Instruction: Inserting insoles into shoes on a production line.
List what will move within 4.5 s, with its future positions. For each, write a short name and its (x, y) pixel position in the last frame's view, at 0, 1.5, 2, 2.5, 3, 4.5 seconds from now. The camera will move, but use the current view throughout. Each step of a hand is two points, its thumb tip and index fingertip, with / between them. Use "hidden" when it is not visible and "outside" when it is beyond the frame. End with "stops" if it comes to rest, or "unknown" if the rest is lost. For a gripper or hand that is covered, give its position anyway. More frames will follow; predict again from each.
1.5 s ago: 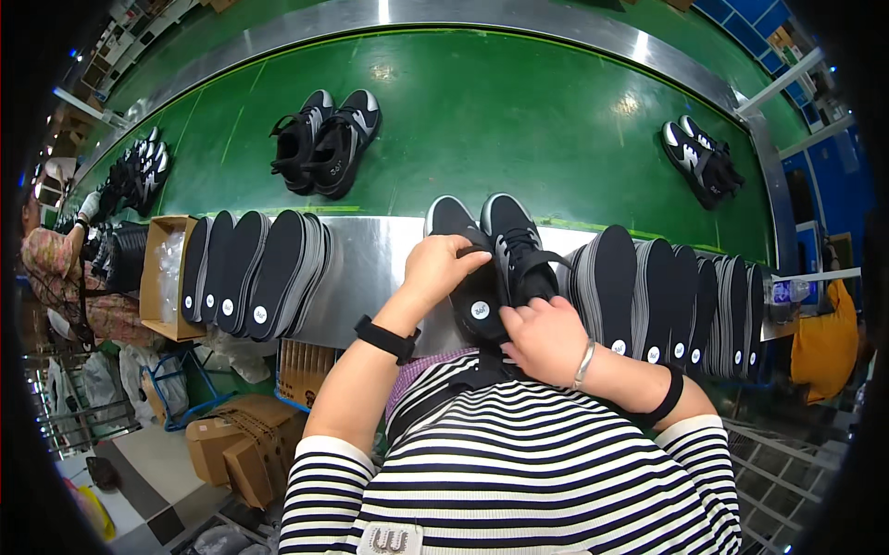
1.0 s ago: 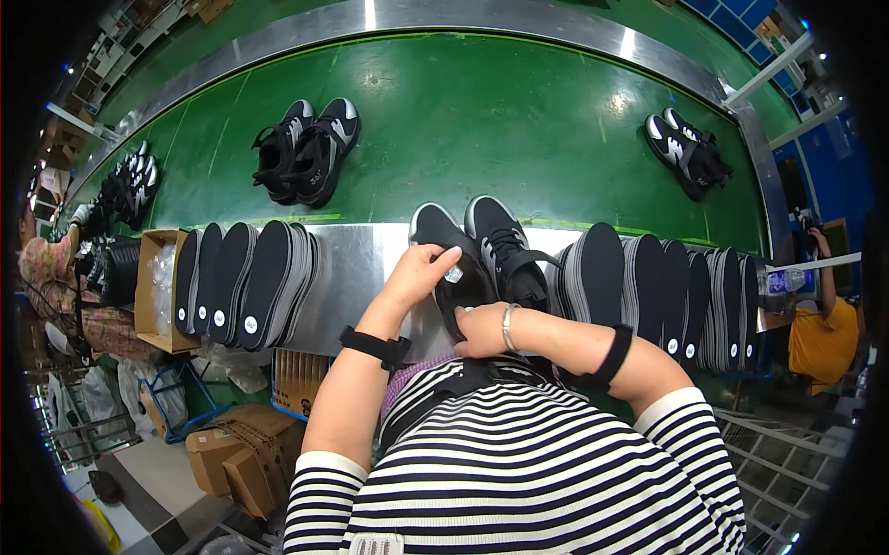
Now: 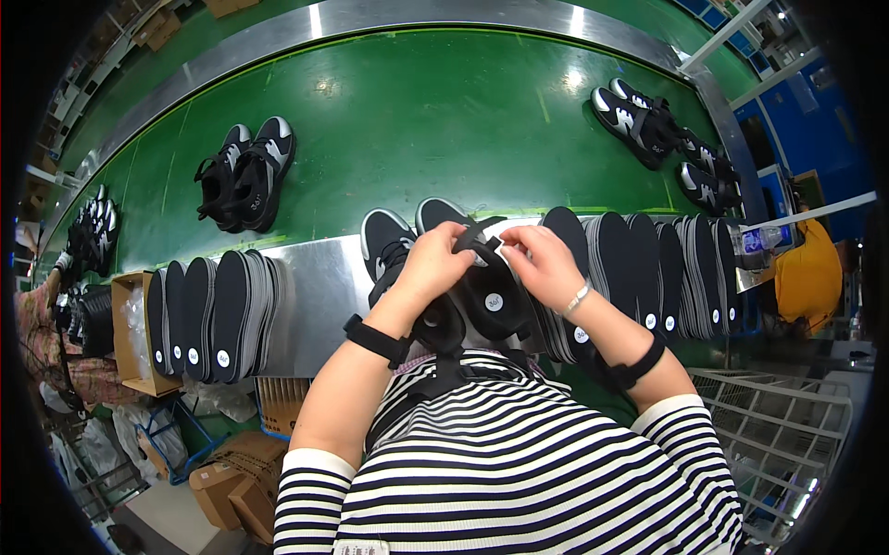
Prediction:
black and grey sneaker: (394, 261) (394, 261) (388, 258) (387, 247) (374, 261) (257, 166)
black and grey sneaker: (475, 271) (458, 239) (445, 248) (463, 234) (455, 239) (304, 154)
left hand: (471, 256)/(460, 232) (446, 291)/(437, 252) (408, 290)/(395, 264) (420, 249)/(412, 250) (434, 271)/(424, 257) (362, 296)/(332, 260)
right hand: (503, 252)/(507, 236) (465, 343)/(460, 320) (441, 354)/(440, 316) (438, 336)/(435, 294) (434, 339)/(428, 317) (602, 144)/(614, 131)

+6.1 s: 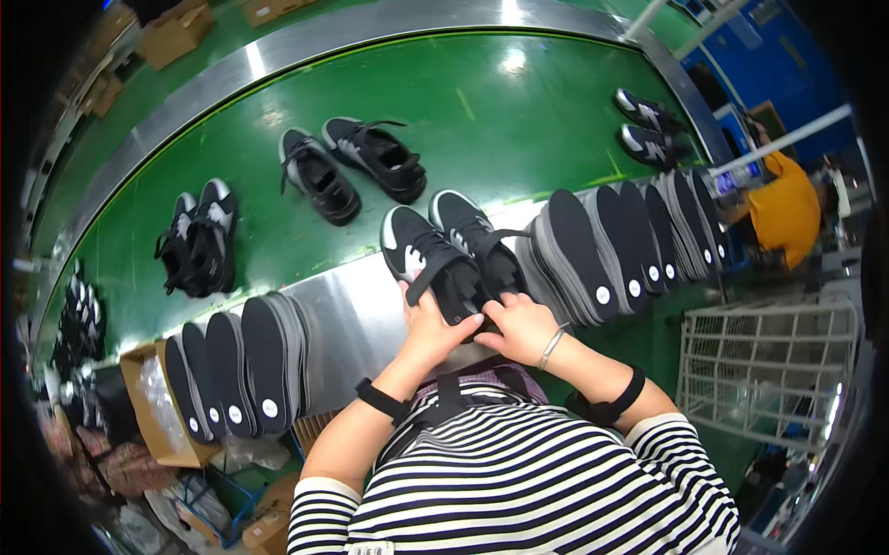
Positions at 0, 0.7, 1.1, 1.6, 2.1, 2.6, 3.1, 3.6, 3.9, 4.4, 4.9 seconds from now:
black and grey sneaker: (431, 268) (438, 262) (444, 276) (448, 276) (449, 274) (461, 277) (472, 274) (481, 274) (484, 275) (437, 280) (437, 280)
black and grey sneaker: (479, 246) (528, 244) stops
black insole with size sticker: (581, 250) (577, 234) (505, 294) (484, 295) hidden hidden hidden hidden (514, 297) (451, 307) (451, 307)
black insole with size sticker: (618, 240) (618, 240) (618, 240) (618, 240) (618, 240) (618, 240) (618, 240) (618, 240) (618, 240) (618, 240) (634, 223)
left hand: (478, 322)/(421, 273) (460, 282)/(455, 261) (445, 254)/(448, 257) (441, 253)/(439, 258) (445, 257)/(449, 264) (450, 256)/(453, 249) (459, 255)/(466, 249) (464, 249)/(471, 241) (468, 251)/(469, 240) (428, 242)/(409, 219) (236, 348)/(233, 342)
right hand: (484, 338)/(496, 317) (572, 266)/(589, 244) (539, 314)/(544, 310) (510, 327)/(515, 303) (482, 308)/(479, 305) (504, 311)/(501, 305) (517, 330)/(492, 298) (491, 268)/(483, 256) (492, 267)/(490, 261) (541, 269)/(544, 265) (561, 248)/(559, 244)

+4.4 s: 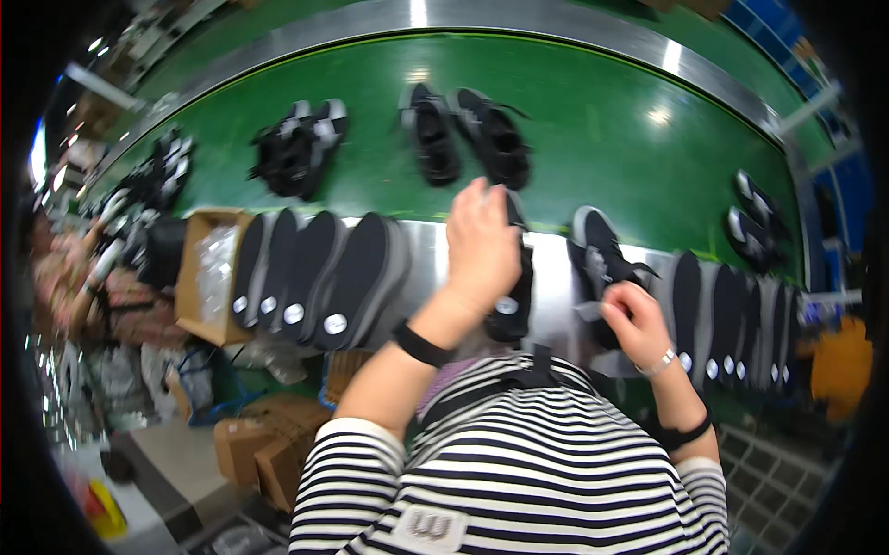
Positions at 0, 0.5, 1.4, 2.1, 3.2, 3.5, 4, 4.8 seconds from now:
black and grey sneaker: (508, 275) (508, 275) (505, 232) (511, 249) stops
black and grey sneaker: (601, 264) (601, 264) (601, 264) (599, 278) (596, 281) (598, 281) (605, 288) (604, 288)
black insole with size sticker: (726, 316) (726, 306) (725, 294) (691, 365) hidden hidden (633, 318) (635, 320)
left hand: (512, 232)/(503, 203) (294, 249)/(294, 243) (494, 301)/(492, 293) (608, 281)/(601, 265) (617, 269)/(608, 269) stops
right hand: (605, 307)/(609, 304) (632, 296)/(633, 291) (706, 314)/(719, 310) (666, 358)/(659, 370) (611, 324)/(608, 323) (611, 324)/(609, 321) (628, 359)/(626, 347) (617, 319)/(610, 313)

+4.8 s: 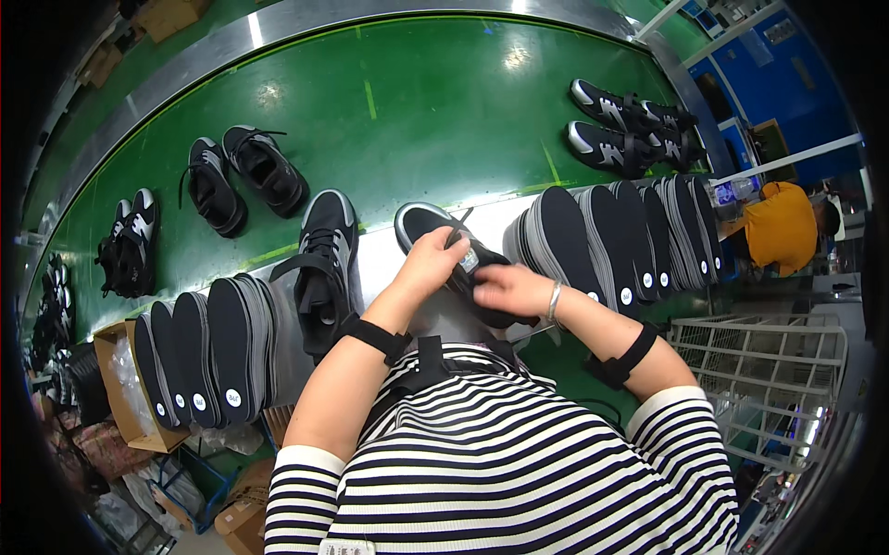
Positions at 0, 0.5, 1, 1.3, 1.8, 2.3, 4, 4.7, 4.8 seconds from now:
black and grey sneaker: (325, 272) (325, 272) (325, 272) (325, 272) (364, 260) (378, 258) (414, 123) stops
black and grey sneaker: (460, 262) (458, 272) (463, 267) (465, 265) (459, 243) (463, 240) (463, 114) stops
black insole with size sticker: hidden (327, 316) (349, 308) (363, 303) (386, 294) (402, 284) hidden hidden hidden
left hand: (465, 240)/(462, 243) (482, 250)/(459, 224) (163, 322)/(163, 307) (126, 353)/(109, 366) (380, 306)/(340, 269) (383, 242)/(377, 240) (400, 306)/(365, 274) (420, 309)/(375, 280) (423, 308)/(378, 280)
right hand: (480, 293)/(475, 286) (509, 272)/(503, 284) (529, 286)/(529, 269) (508, 297)/(508, 268) (502, 301)/(504, 278) (482, 320)/(489, 298) (495, 170)/(500, 166) (628, 163)/(626, 152) (626, 163)/(622, 150)

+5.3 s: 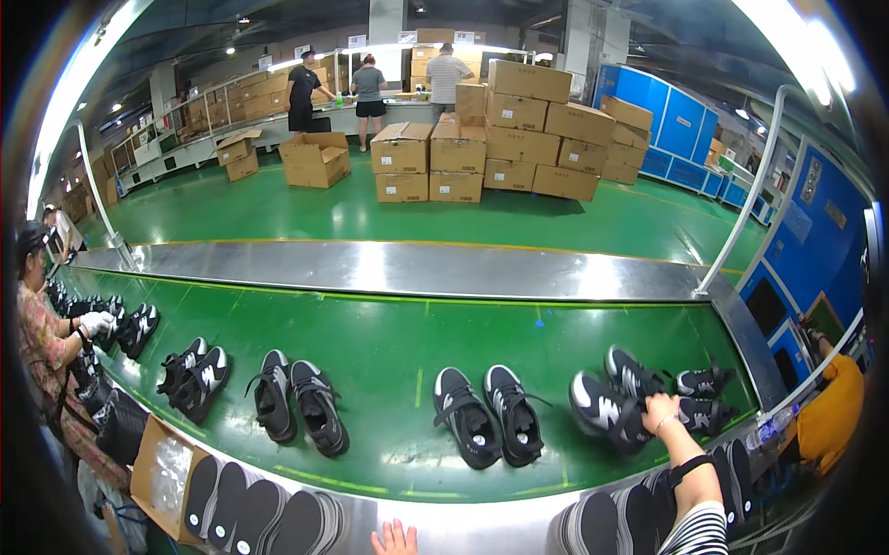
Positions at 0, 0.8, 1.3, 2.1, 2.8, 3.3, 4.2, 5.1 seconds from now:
black and grey sneaker: (607, 413) (475, 527) (475, 531) (486, 538) (492, 539) (491, 533) (502, 536) (482, 531)
black and grey sneaker: (636, 380) (520, 515) (545, 527) stops
black insole with size sticker: (599, 524) (599, 524) (599, 524) outside (512, 554) hidden hidden hidden
left hand: outside/(409, 531) outside/(468, 554) outside/(453, 519) (494, 524)/(484, 517) (497, 518)/(487, 525) (504, 519)/(493, 521) (505, 516)/(504, 529) (562, 522)/(555, 522)
right hand: (642, 418)/(647, 407) outside/(517, 553) (559, 552)/(569, 550) outside outside outside (507, 550)/(503, 546) (548, 538)/(557, 507)

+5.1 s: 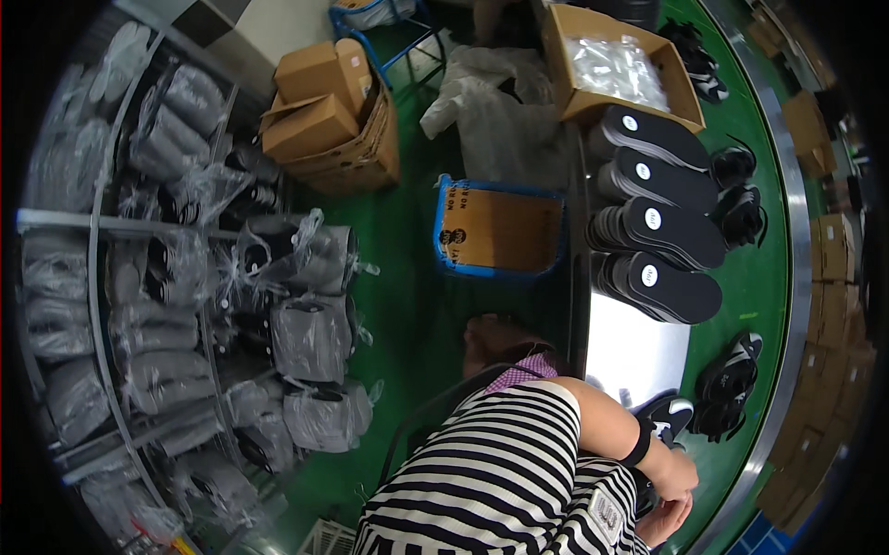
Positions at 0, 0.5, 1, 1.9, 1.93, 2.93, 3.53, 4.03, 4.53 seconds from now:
black and grey sneaker: (663, 423) (636, 446) (616, 417) (623, 418) (624, 416) (681, 319) (688, 333) (695, 346) (704, 332)
black and grey sneaker: (646, 471) (646, 471) (646, 471) (646, 471) (646, 471) (671, 422) (673, 424) (664, 398) (667, 404)
left hand: (682, 497)/(671, 487) (701, 294)/(695, 293) (712, 223)/(719, 213) (606, 23)/(597, 23) (601, 22)/(591, 15) (678, 322)/(698, 319) (664, 417)/(685, 429) (663, 330)/(677, 329) (654, 408)/(681, 411)
right hand: (674, 492)/(682, 486) (603, 496)/(628, 487) (567, 469)/(569, 459) (575, 462)/(583, 463) (577, 456)/(584, 456) (650, 391)/(649, 396) (662, 389)/(652, 398) (640, 409)/(657, 415) (642, 422)/(662, 422)

